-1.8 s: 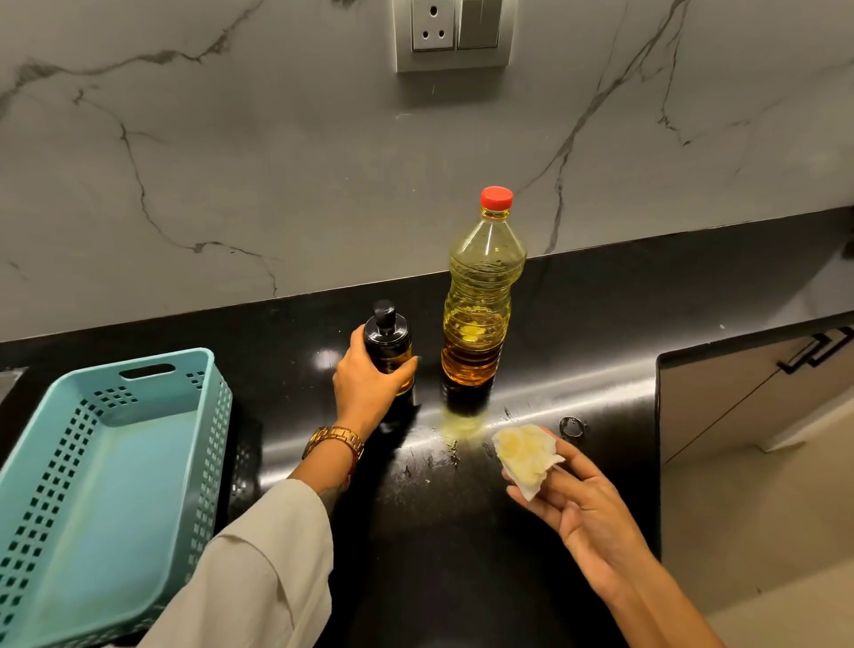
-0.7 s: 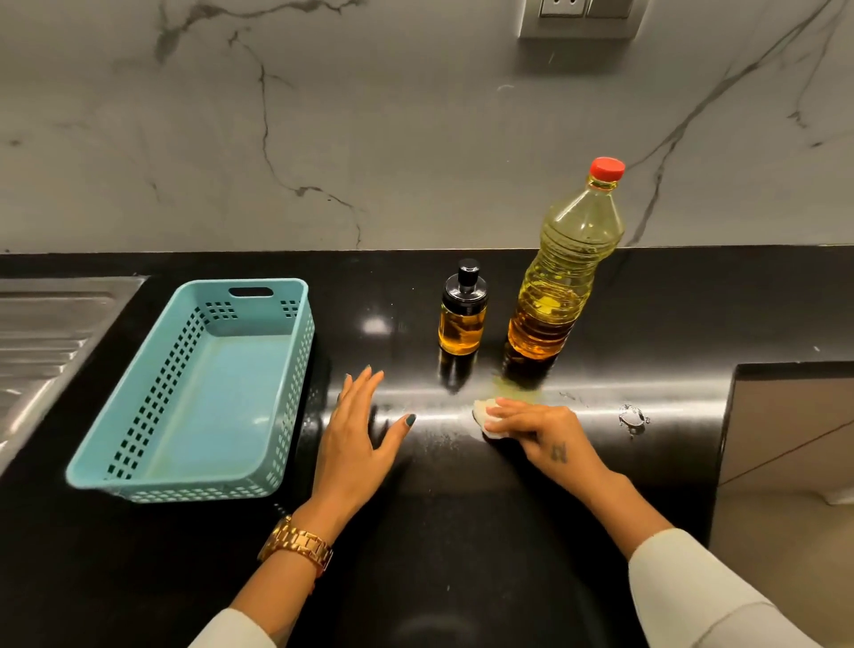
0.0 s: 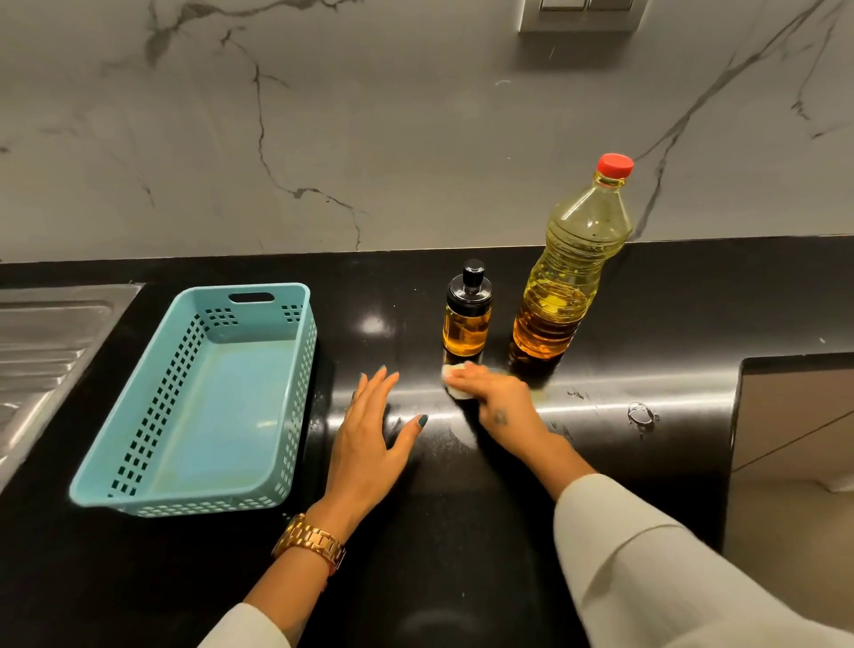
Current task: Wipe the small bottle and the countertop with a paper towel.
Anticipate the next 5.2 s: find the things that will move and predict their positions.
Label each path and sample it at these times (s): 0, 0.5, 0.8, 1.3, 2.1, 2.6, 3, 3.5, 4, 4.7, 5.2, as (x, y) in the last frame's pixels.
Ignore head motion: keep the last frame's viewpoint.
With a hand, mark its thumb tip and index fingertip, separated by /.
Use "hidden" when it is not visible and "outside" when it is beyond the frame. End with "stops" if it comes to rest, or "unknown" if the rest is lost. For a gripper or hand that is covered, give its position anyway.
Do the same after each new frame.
crumpled white paper towel: (456, 381) (455, 380) (468, 446) (489, 441) (492, 405) (499, 403) (541, 383) (554, 388) (557, 387) (588, 442) (592, 440)
left hand: (423, 414)/(399, 365) (440, 437)/(403, 372) (451, 458)/(402, 371) (464, 461)/(418, 372) (478, 462)/(438, 375) (492, 465)/(451, 374) (495, 462)/(455, 372) (508, 462)/(466, 370) (511, 466)/(469, 372) (507, 467)/(466, 372) (504, 468)/(464, 373)
right hand: (481, 400)/(451, 374) (486, 400)/(450, 373) (512, 457)/(462, 443) (531, 456)/(481, 438) (520, 421)/(486, 400) (527, 421)/(494, 399) (562, 403)/(535, 381) (570, 408)/(547, 387) (577, 407)/(553, 385) (626, 471)/(579, 439) (628, 468)/(582, 438)

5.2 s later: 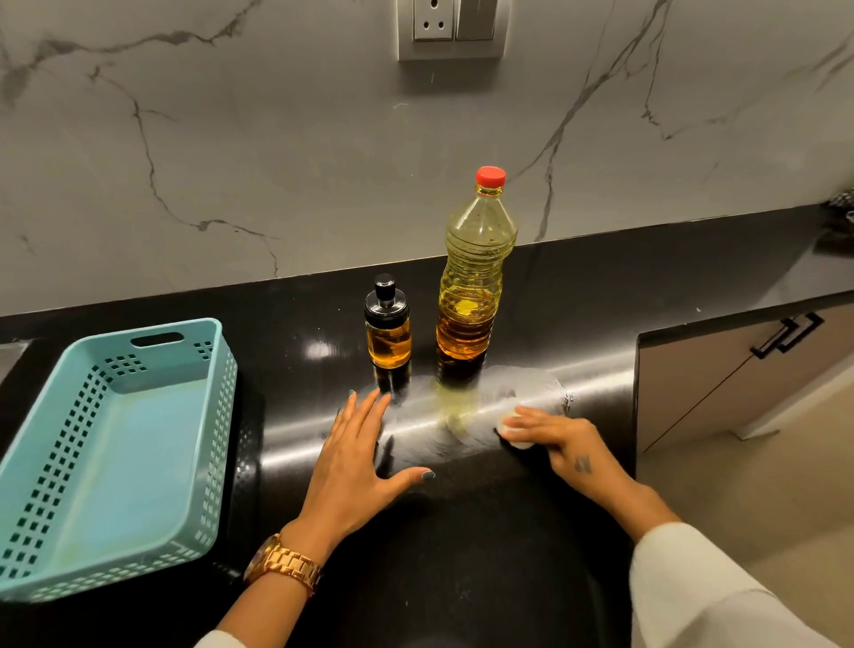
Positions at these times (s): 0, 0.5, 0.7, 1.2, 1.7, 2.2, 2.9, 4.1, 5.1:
crumpled white paper towel: (518, 429) (498, 412) (544, 416) (529, 426) (467, 422) (445, 435) (564, 396) (499, 382) (529, 379)
left hand: (430, 470)/(387, 384) (428, 472)/(384, 387) (424, 471)/(381, 385) (428, 478)/(385, 389) (428, 433)/(416, 391) (430, 427)/(423, 425) (401, 410)/(398, 398) (388, 416)/(386, 402) (378, 421)/(376, 409)
right hand: (552, 449)/(508, 429) (527, 429)/(490, 410) (579, 435)/(535, 414) (550, 435)/(517, 423) (482, 429)/(478, 403) (427, 447)/(445, 408) (565, 387)/(562, 380) (516, 394)/(496, 380) (542, 391)/(523, 365)

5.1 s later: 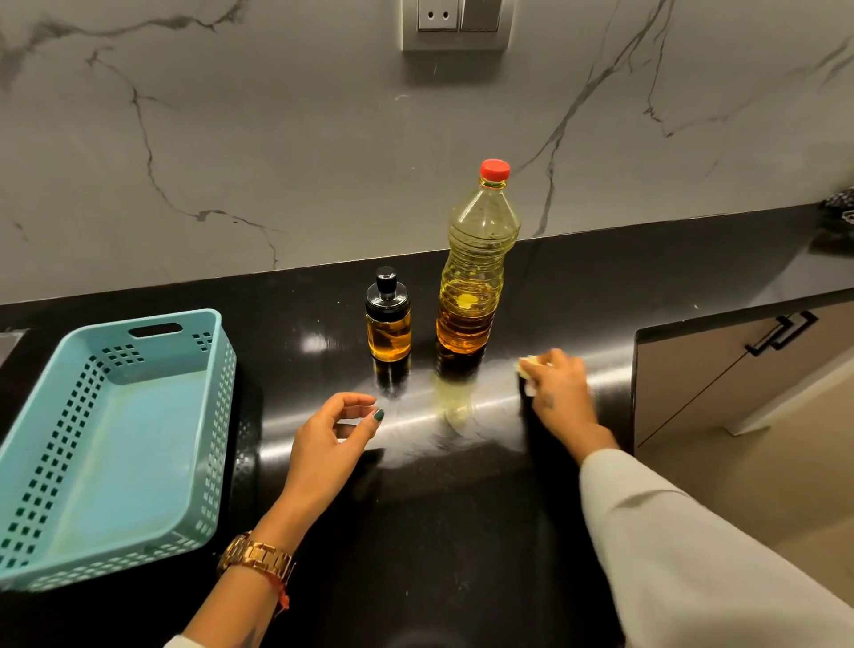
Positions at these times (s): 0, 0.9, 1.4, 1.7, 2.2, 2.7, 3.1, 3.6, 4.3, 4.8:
crumpled white paper towel: (528, 373) (500, 367) (375, 380) (356, 406) (535, 380) (447, 415) (352, 457) (518, 445) (614, 395) (686, 481)
left hand: (378, 413)/(376, 401) (359, 408)/(354, 397) (349, 403)/(346, 392) (349, 405)/(344, 394) (364, 428)/(344, 388) (357, 444)/(331, 398) (341, 437)/(323, 394) (393, 429)/(373, 386) (493, 411)/(483, 369) (630, 445)/(622, 401)
right hand: (541, 385)/(522, 359) (505, 377)/(501, 361) (379, 393)/(376, 363) (352, 432)/(341, 409) (540, 387)/(538, 375) (453, 425)/(447, 400) (358, 477)/(336, 448) (534, 473)/(518, 439) (632, 428)/(623, 396) (705, 491)/(708, 470)

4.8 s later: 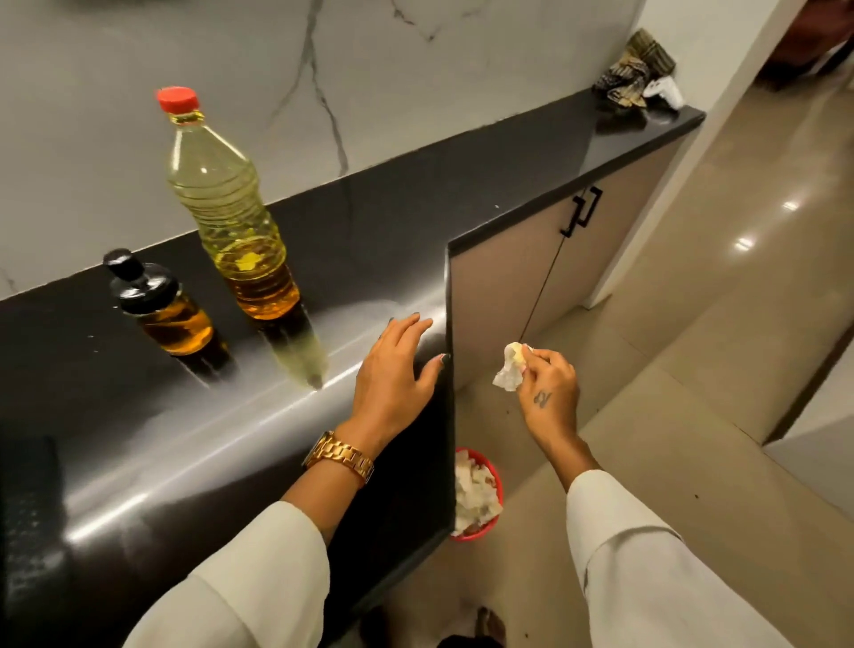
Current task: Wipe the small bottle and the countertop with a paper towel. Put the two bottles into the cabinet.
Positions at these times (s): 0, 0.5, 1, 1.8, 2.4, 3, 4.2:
crumpled white paper towel: (511, 366) (556, 423) (487, 474) hidden hidden hidden hidden
left hand: (442, 354)/(429, 316) (557, 394)/(544, 366) (470, 461)/(461, 446) (538, 388)/(500, 362) (334, 285)/(263, 240) outside unknown
right hand: (525, 368)/(526, 350) (565, 417)/(563, 410) (491, 472)/(489, 469) (570, 372)/(555, 375) (455, 234)/(443, 242) outside unknown

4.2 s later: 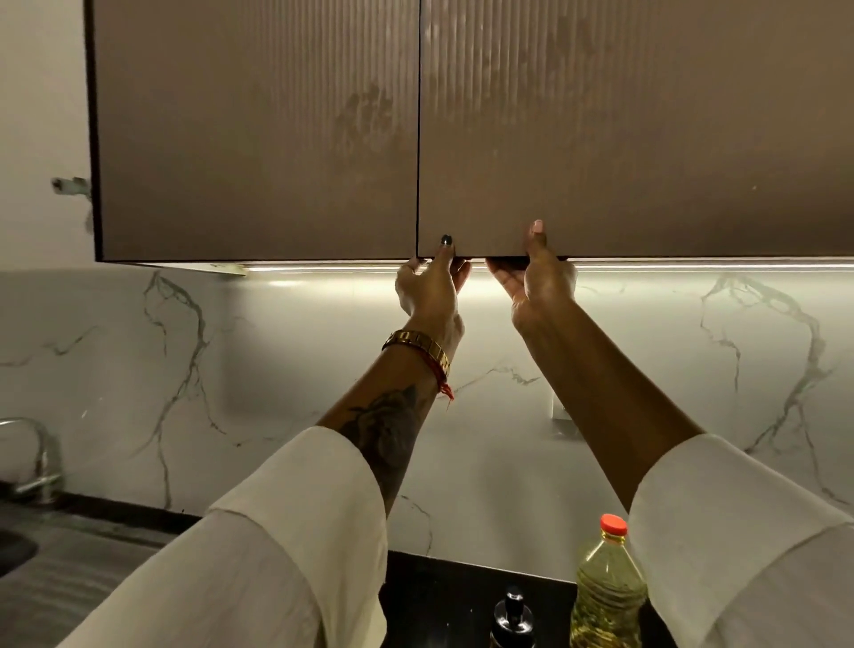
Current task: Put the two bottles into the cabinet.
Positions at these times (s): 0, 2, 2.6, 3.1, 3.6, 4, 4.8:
brown upper cabinet door: (638, 120) hidden hidden hidden outside stops

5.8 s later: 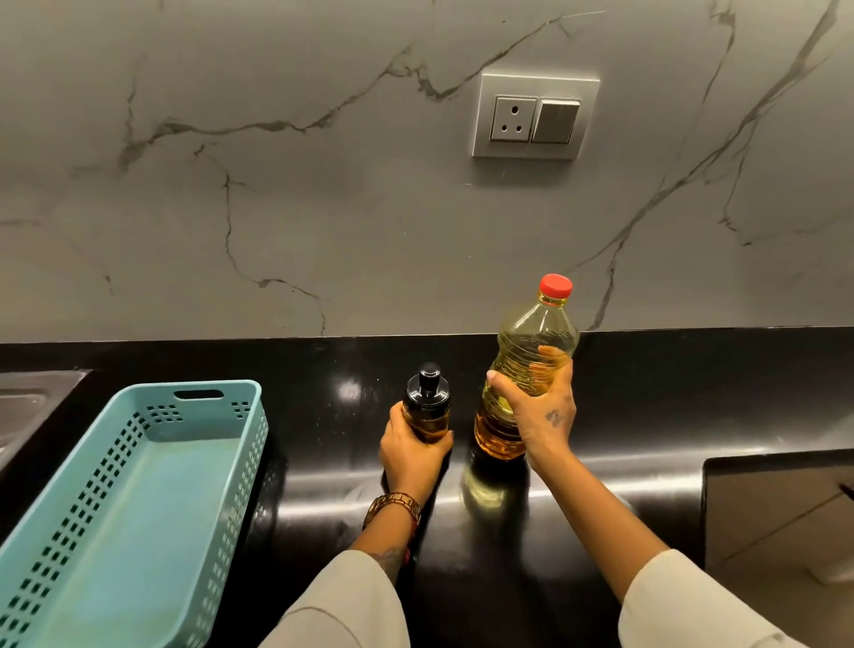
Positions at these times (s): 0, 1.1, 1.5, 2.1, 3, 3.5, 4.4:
small glass oil bottle with black cap: (427, 406) (451, 307) outside hidden outside outside outside
large plastic oil bottle with red cap: (527, 370) (666, 210) hidden hidden outside outside outside
left hand: (452, 434)/(418, 408) (513, 345)/(457, 299) (779, 59)/outside unknown
right hand: (491, 371)/(538, 353) (621, 177)/(658, 119) unknown

